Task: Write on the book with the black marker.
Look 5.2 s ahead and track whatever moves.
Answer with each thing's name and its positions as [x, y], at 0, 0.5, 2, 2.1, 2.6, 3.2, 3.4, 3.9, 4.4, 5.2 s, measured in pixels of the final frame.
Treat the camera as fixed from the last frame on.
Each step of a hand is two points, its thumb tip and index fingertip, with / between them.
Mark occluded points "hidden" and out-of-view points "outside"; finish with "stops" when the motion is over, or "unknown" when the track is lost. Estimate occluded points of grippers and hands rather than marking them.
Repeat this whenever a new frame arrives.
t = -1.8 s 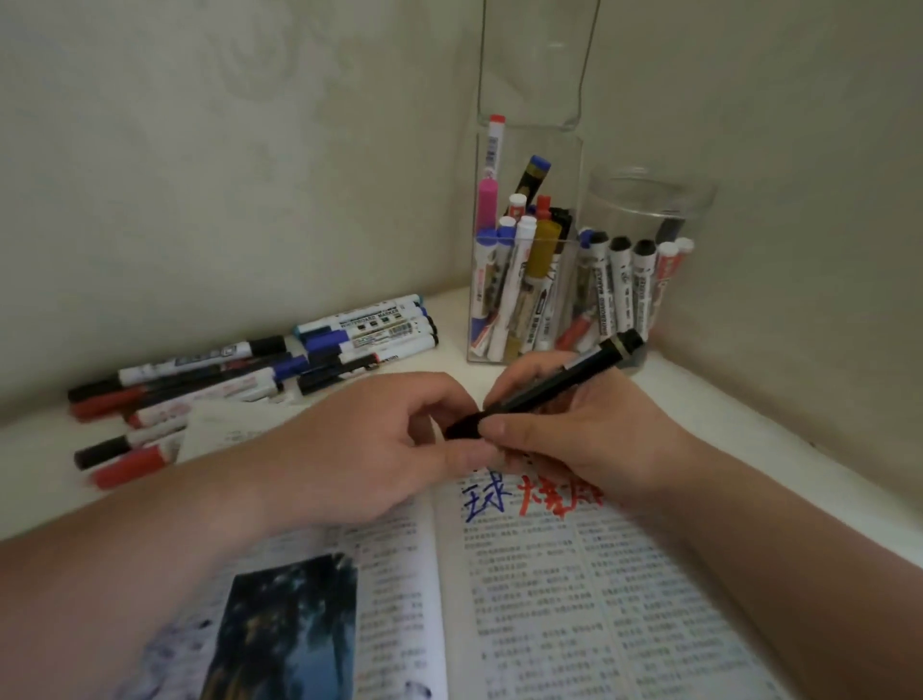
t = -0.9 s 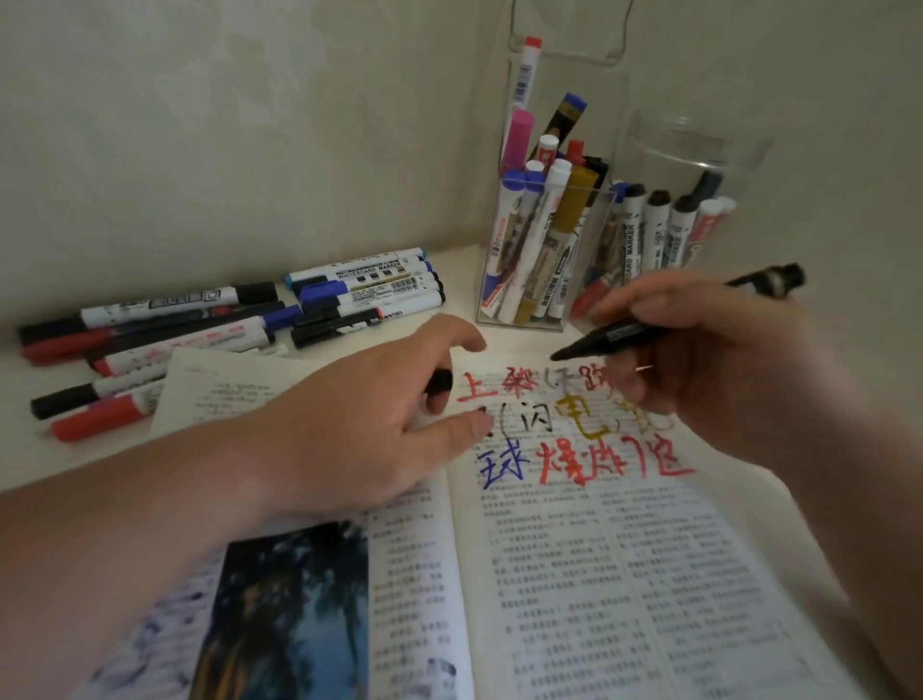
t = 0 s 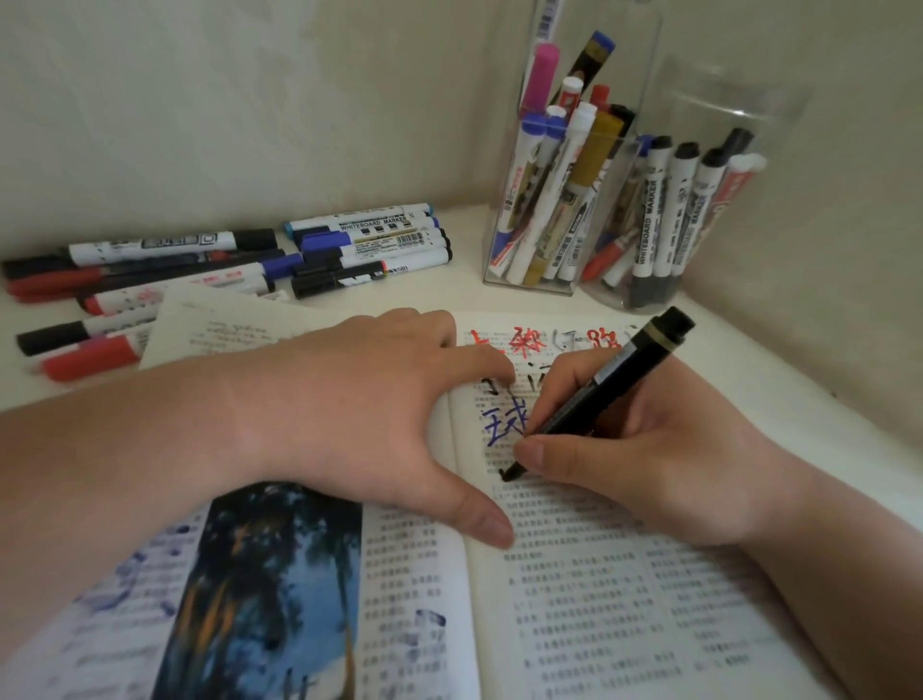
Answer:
black marker with gold band: [598, 394] [607, 384] [611, 418] [605, 425] [691, 394] [680, 418] [684, 404] [666, 426] [673, 405] [767, 262]
left hand: [528, 547]/[535, 375] [532, 548]/[535, 369] [529, 558]/[538, 365] [529, 560]/[538, 364] [531, 562]/[540, 361] [531, 567]/[544, 359] [535, 562]/[547, 358] [534, 564]/[544, 356] [531, 561]/[543, 358] [496, 348]/[546, 273]
right hand: [511, 448]/[536, 447] [523, 440]/[560, 441] [523, 488]/[545, 478] [524, 497]/[545, 489] [605, 451]/[605, 441] [566, 477]/[591, 471] [597, 468]/[611, 463] [584, 501]/[589, 489] [613, 480]/[630, 476] [641, 387]/[633, 326]

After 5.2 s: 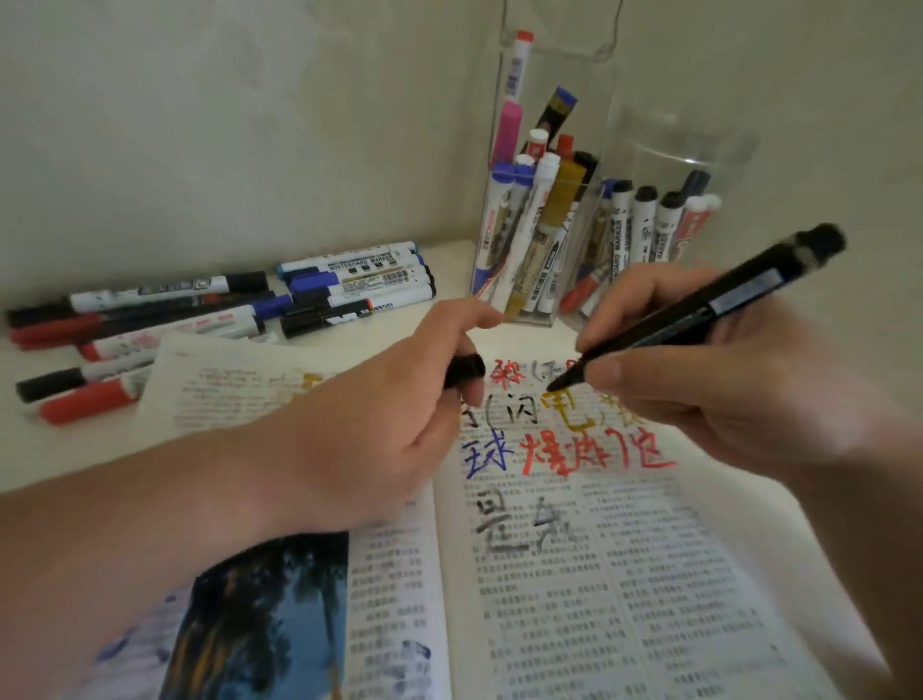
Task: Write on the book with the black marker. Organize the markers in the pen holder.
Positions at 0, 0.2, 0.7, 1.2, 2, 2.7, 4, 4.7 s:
black marker with gold band: [697, 309] [616, 162] [525, 278] [487, 288] [497, 232] [525, 56] [509, 46] [509, 46]
black marker cap: [463, 369] [458, 359] [471, 374] [473, 374] [472, 340] hidden hidden hidden
clear rectangular pen holder with hinged lid: [534, 225] [534, 225] [534, 225] [534, 225] [534, 225] [534, 225] [531, 220] [510, 225]
left hand: [468, 385]/[512, 315] [479, 370]/[478, 295] [502, 389]/[489, 326] [499, 390]/[477, 377] [495, 354]/[481, 366] [427, 326]/[475, 314] [464, 347]/[475, 319] [459, 331]/[445, 268]
right hand: [592, 424]/[586, 366] [527, 252]/[514, 274] [469, 338]/[474, 346] [461, 323]/[466, 334] [476, 265]/[511, 170] [526, 7]/[533, 1] [503, 152]/[548, 138] [484, 190]/[519, 162]

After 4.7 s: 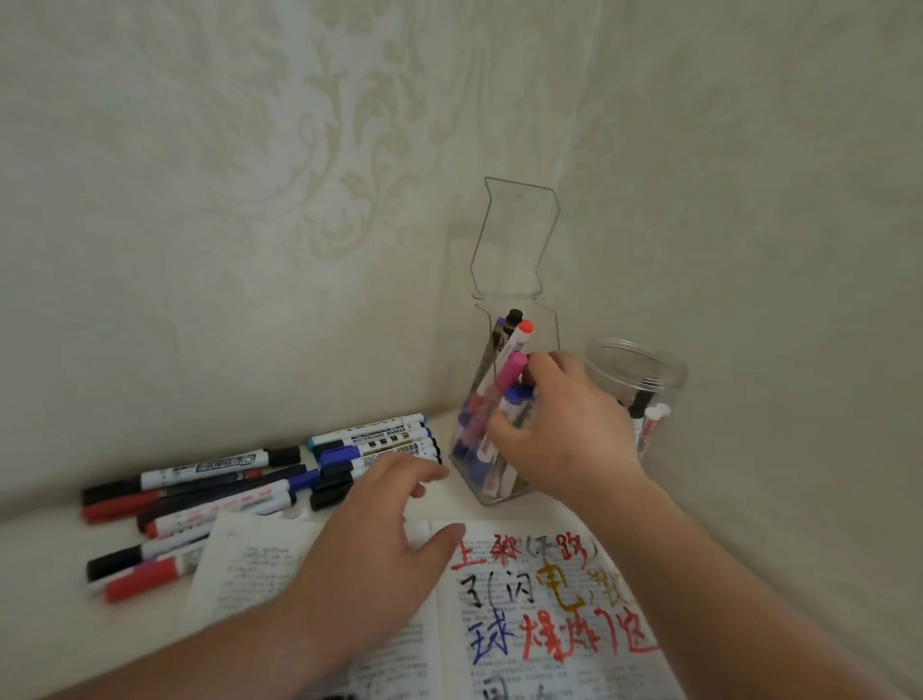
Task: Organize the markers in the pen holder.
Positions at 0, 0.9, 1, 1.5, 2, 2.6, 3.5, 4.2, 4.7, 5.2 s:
black marker with gold band: [499, 349] [497, 381] [497, 384] [497, 400] [489, 435] [490, 470] hidden hidden hidden hidden
clear rectangular pen holder with hinged lid: [505, 411] [494, 424] [487, 437] [453, 509] [456, 517] [456, 532] [463, 498] [452, 473] [433, 488] [461, 414]
left hand: [468, 520]/[458, 469] [555, 404]/[506, 342] [546, 410]/[497, 353] [483, 392]/[516, 423] [490, 420]/[508, 409] [534, 412]/[517, 429] [523, 393]/[504, 380] [470, 348]/[512, 392] [442, 381]/[477, 361] [433, 300]/[493, 325]
right hand: [488, 403]/[513, 381] [530, 238]/[509, 225] [535, 248]/[506, 238] [500, 344]/[502, 359] [525, 327]/[491, 338] [537, 365]/[511, 371] [516, 336]/[490, 378] [506, 373]/[455, 365] [578, 335]/[495, 294] [528, 310]/[533, 272]

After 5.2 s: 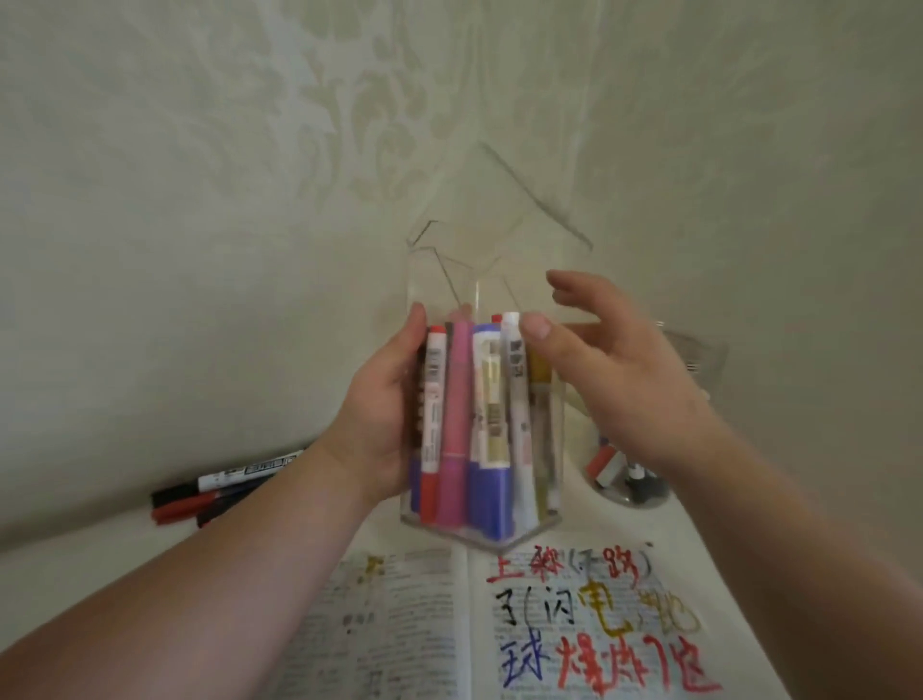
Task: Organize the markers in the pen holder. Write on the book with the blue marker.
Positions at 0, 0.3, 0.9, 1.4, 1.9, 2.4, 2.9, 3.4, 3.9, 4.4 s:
clear rectangular pen holder with hinged lid: [482, 411] [509, 394] [530, 404] [537, 406] stops
blue marker with white and gold barrel: hidden hidden hidden hidden [616, 414] [613, 422] [605, 418] [647, 282] [563, 489] [594, 505]
blue marker cap: hidden hidden hidden hidden hidden hidden [591, 442] [618, 323] [576, 420] [523, 540]
left hand: [438, 303]/[504, 321] [487, 307]/[505, 301] [541, 253]/[525, 281] [515, 249]/[508, 275] [543, 543]/[547, 548] [564, 549]/[566, 526] [568, 571]/[579, 527] [562, 571]/[575, 518] [545, 513]/[551, 499] [577, 533]/[588, 497]
right hand: [526, 311]/[541, 265] [496, 333]/[560, 253] [499, 410]/[552, 355] [507, 411]/[558, 336] [597, 327]/[624, 365] [606, 385]/[620, 390] [608, 386]/[632, 394] [651, 249]/[666, 241] [582, 460]/[589, 463] [572, 505]/[564, 501]

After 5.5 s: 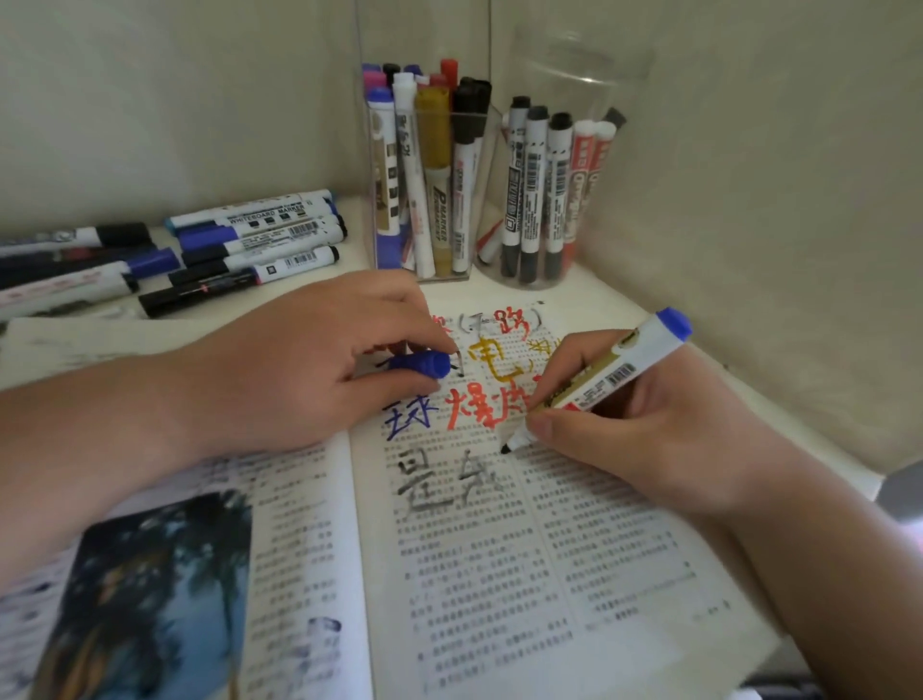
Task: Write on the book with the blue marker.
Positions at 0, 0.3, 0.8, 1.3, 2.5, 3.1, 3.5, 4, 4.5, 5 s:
blue marker with white and gold barrel: [601, 378] [618, 384] [610, 396] [680, 342] [663, 397] [664, 397] [669, 376] [677, 374] [716, 365] [674, 285]
left hand: [442, 380]/[460, 349] [440, 369]/[453, 333] [431, 377]/[433, 338] [439, 380]/[450, 340] [434, 386]/[469, 335] [438, 384]/[468, 335] [441, 384]/[470, 335] [432, 388]/[470, 339] [443, 383]/[471, 336] [446, 387]/[455, 346]
right hand: [517, 422]/[530, 420] [550, 438]/[558, 433] [555, 450]/[562, 445] [610, 387]/[604, 381] [577, 444]/[581, 437] [589, 449]/[594, 440] [586, 412]/[595, 409] [600, 429]/[606, 425] [637, 418]/[656, 414] [581, 344]/[592, 319]

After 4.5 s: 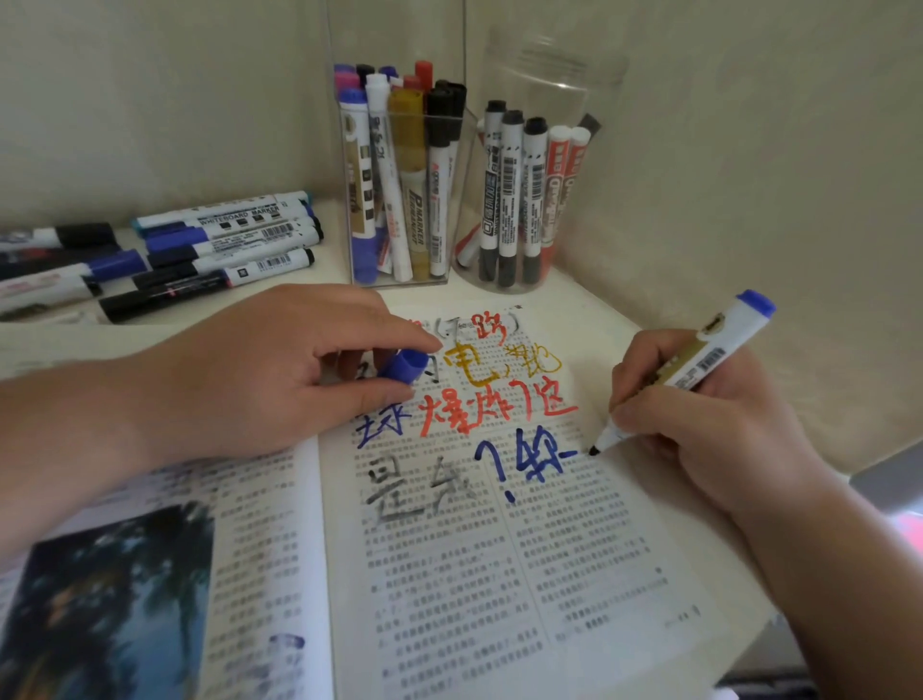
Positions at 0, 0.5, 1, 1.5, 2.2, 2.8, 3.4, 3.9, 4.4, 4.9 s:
blue marker with white and gold barrel: [687, 369] [644, 292] [455, 216] [436, 243] [416, 263] [407, 256] outside outside outside [382, 170]
blue marker cap: [404, 365] [400, 364] [385, 339] [391, 343] [379, 327] [452, 225] [536, 108] outside outside [379, 109]
left hand: [417, 389]/[446, 341] [419, 393]/[429, 351] [402, 363]/[393, 336] [406, 362]/[402, 332] [408, 341]/[379, 345] [402, 345]/[378, 340] [350, 191]/[358, 164] [391, 122]/[406, 59] [384, 140]/[405, 79] [374, 101]/[359, 3]
right hand: [611, 422]/[630, 418] [553, 349]/[564, 324] [411, 263]/[413, 269] [389, 272]/[417, 281] [371, 299]/[375, 302] [361, 310]/[372, 309] [485, 8]/outside outside outside [384, 84]/[393, 106]

